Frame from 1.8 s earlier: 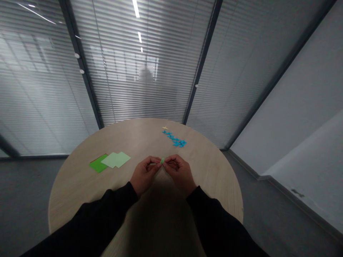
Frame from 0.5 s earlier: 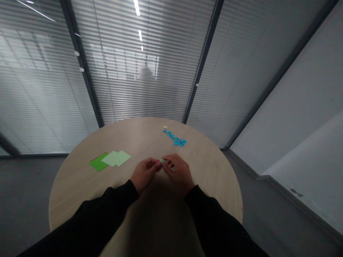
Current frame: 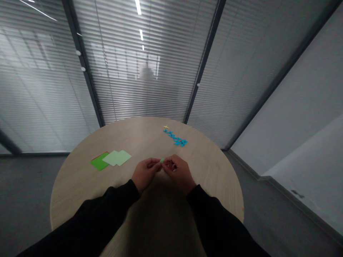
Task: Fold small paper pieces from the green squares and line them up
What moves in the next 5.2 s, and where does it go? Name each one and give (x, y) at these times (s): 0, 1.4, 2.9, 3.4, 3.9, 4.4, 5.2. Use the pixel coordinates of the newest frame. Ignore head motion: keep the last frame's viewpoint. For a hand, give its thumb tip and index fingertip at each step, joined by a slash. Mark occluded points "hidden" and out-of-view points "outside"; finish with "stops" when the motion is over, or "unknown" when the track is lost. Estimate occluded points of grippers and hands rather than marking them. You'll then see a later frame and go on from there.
small folded pale green paper star: (162, 162) (164, 163) (163, 161) (166, 168) (166, 168) (165, 169) (161, 162)
left hand: (163, 164)/(162, 163) (163, 163)/(163, 164) (160, 163)/(162, 158) (163, 167)/(167, 166) (164, 169)/(165, 170) (165, 169)/(163, 169) (163, 164)/(161, 160)
right hand: (163, 165)/(164, 164) (167, 167)/(162, 168) (165, 162)/(165, 159) (167, 165)/(168, 169) (168, 162)/(168, 165) (165, 165)/(165, 172) (163, 165)/(165, 167)

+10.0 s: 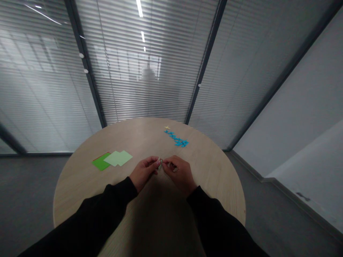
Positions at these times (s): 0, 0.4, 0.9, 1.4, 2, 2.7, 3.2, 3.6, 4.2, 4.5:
small folded pale green paper star: (160, 163) (162, 164) (162, 165) (160, 165) (162, 162) (162, 162) (175, 149) stops
right hand: (164, 164)/(163, 164) (165, 166)/(165, 166) (164, 168)/(165, 168) (161, 164)/(162, 165) (165, 163)/(165, 166) (164, 165)/(164, 166) (179, 149)/(178, 152) (179, 146)/(177, 148) (177, 147)/(178, 148) (176, 147)/(179, 147)

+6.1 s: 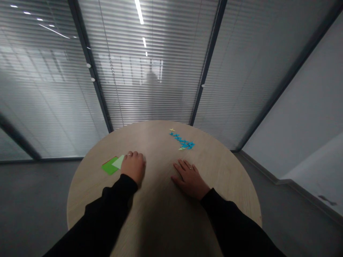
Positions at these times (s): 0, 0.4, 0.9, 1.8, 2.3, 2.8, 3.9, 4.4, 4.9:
pale green paper square: (129, 160) (132, 160) (133, 160) (174, 170) (168, 167) (170, 168) (171, 170) stops
left hand: (145, 161)/(143, 160) (138, 162)/(134, 163) (134, 159)/(132, 163) (165, 165)/(165, 156) (164, 165)/(164, 165) (168, 170)/(166, 171) (170, 172)/(170, 165) stops
right hand: (173, 176)/(174, 164) (172, 176)/(174, 164) (172, 176)/(170, 170) (175, 167)/(175, 166) (178, 173)/(170, 171) (172, 171)/(174, 172) (173, 168)/(176, 167) stops

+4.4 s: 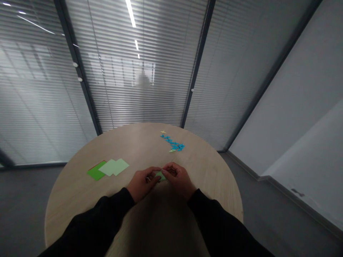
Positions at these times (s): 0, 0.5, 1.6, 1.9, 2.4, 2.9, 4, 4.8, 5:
pale green paper square: (161, 176) (162, 174) (162, 176) (160, 173) (158, 171) stops
left hand: (160, 177)/(162, 171) (159, 175)/(161, 169) (158, 171)/(157, 171) (154, 167)/(153, 166) (154, 163)/(156, 165) (151, 162)/(153, 165) stops

